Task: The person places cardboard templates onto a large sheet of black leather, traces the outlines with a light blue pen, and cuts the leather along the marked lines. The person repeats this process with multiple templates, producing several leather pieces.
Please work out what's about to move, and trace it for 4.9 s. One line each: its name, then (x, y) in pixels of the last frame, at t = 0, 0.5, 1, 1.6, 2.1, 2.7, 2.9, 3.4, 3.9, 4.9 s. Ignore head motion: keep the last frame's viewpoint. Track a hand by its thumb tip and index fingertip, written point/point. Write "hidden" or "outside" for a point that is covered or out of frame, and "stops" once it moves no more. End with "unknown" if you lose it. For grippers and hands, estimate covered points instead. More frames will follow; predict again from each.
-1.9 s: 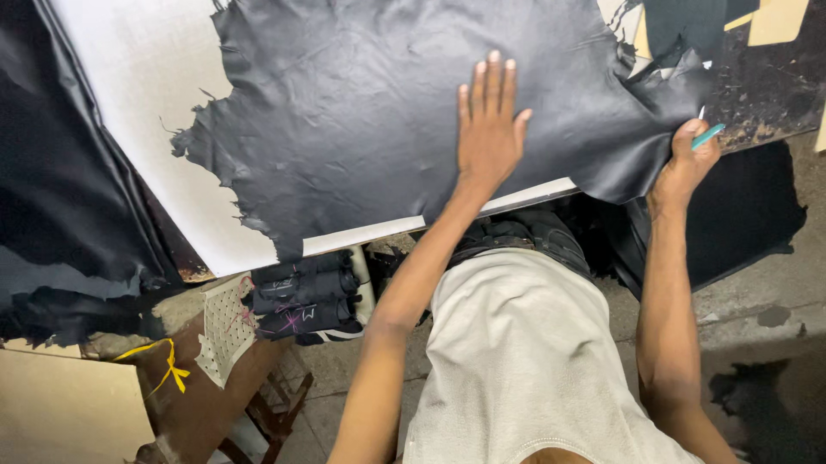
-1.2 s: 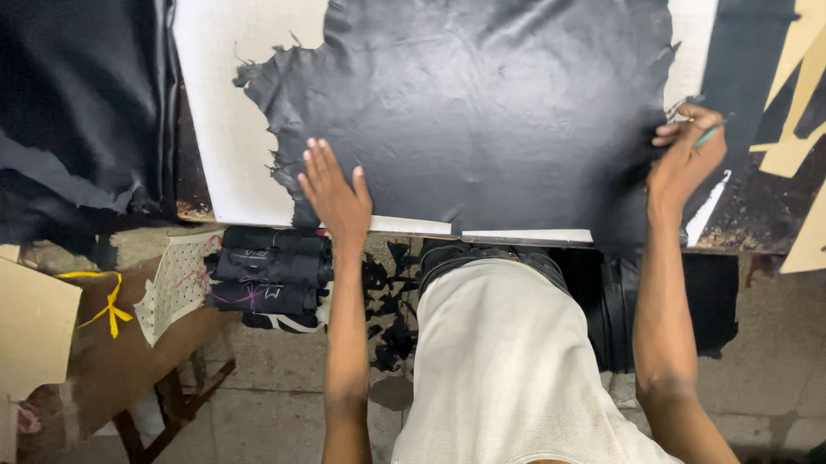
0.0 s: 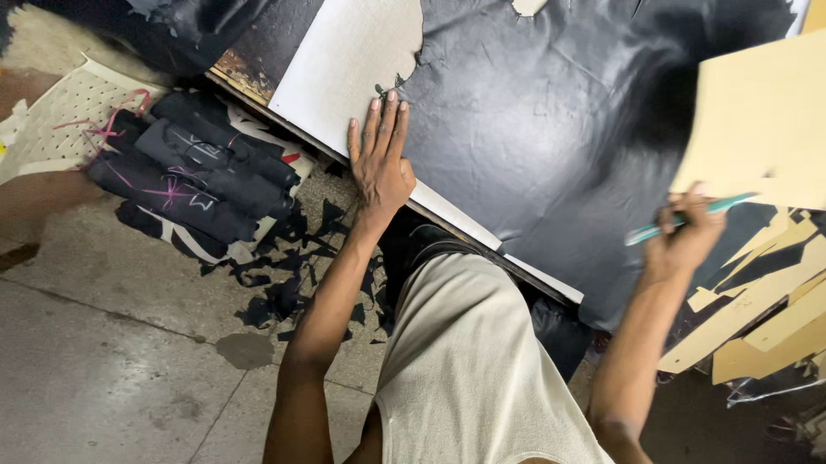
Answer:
light blue pen-like cutter: (690, 217) (537, 216) (554, 207) (542, 220) (538, 220) (545, 227) (546, 232) (543, 223) (539, 222) (530, 222)
cardboard template with triangle cutout: (761, 122) (531, 135) (510, 142) (511, 142) (513, 137) (511, 144) (510, 148) (514, 150) (557, 206) (504, 156)
left hand: (396, 156)/(402, 104) (441, 92)/(478, 67) (441, 47)/(458, 17) (431, 171)/(438, 152) (435, 168)/(440, 155) (437, 168)/(441, 157) (437, 168)/(441, 157) (437, 171)/(440, 164) (507, 273)/(511, 268) (422, 171)/(429, 165)
right hand: (690, 193)/(701, 192) (518, 203)/(518, 198) (518, 205)/(558, 197) (501, 220)/(547, 204) (505, 222)/(543, 203) (525, 227)/(545, 207) (534, 229)/(544, 210) (519, 226)/(547, 204) (523, 229)/(530, 218) (508, 227)/(536, 197)

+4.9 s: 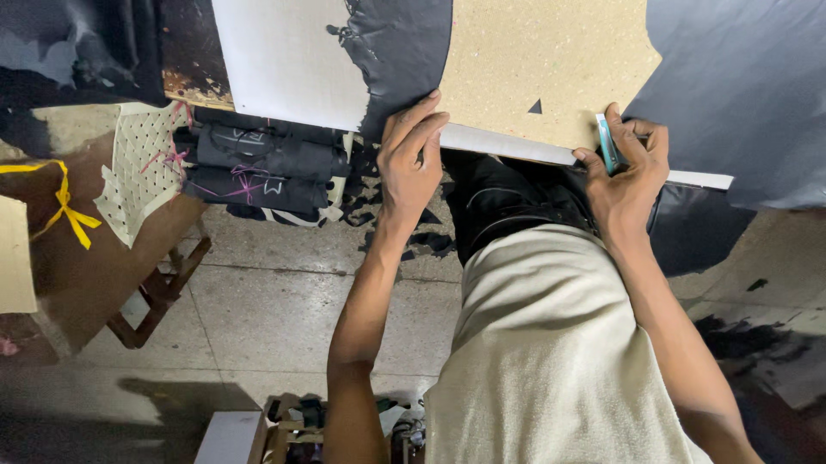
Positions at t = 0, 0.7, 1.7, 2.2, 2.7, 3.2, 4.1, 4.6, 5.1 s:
light blue pen-like cutter: (605, 142) (605, 142) (616, 145) (624, 157) (643, 172) (635, 208) (722, 40) outside outside
cardboard template with triangle cutout: (549, 62) (550, 68) (563, 72) (569, 79) (603, 84) (571, 59) (586, 51) (579, 49) (562, 19)
left hand: (439, 125)/(445, 114) (441, 124)/(447, 112) (462, 121)/(462, 97) (475, 120)/(480, 100) (519, 118)/(549, 52) (529, 118)/(574, 40) (578, 163)/(584, 50) (558, 138)/(559, 48) (553, 124)/(577, 1)
right hand: (575, 154)/(609, 105) (582, 154)/(609, 108) (601, 151)/(613, 124) (613, 151)/(626, 125) (619, 166)/(647, 143) (631, 187)/(659, 176) (716, 76)/(719, 52) outside outside

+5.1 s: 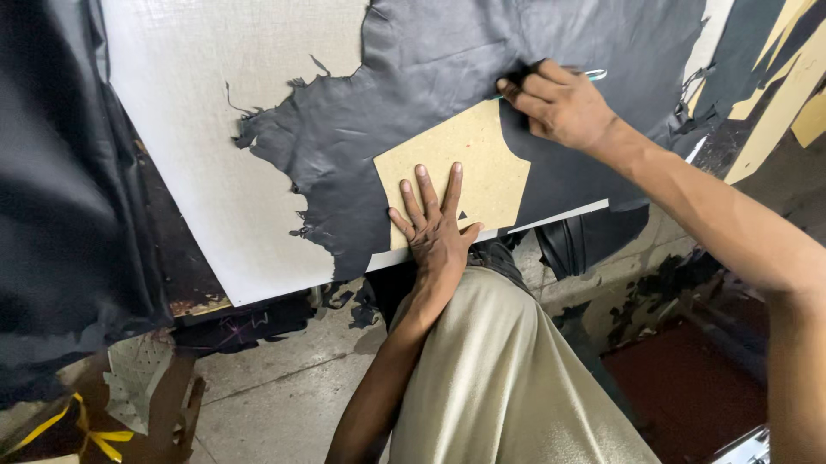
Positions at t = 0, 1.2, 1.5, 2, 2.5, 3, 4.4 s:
light blue pen-like cutter: (568, 80) (548, 177) (551, 185) (543, 243) (440, 257) (371, 165) (491, 225)
cardboard template with triangle cutout: (454, 174) (462, 184) (465, 190) (486, 188) (463, 187) (454, 176) (478, 170)
left hand: (480, 227)/(457, 172) (489, 241)/(459, 180) (489, 241)/(466, 182) (504, 229)/(491, 177) (444, 175)/(463, 149) (432, 166)/(453, 130) (453, 174)/(448, 136)
right hand: (526, 116)/(502, 95) (563, 187)/(552, 170) (555, 194)/(554, 177) (542, 254)/(545, 238) (440, 270)/(445, 252) (376, 176)/(374, 156) (449, 246)/(437, 230)

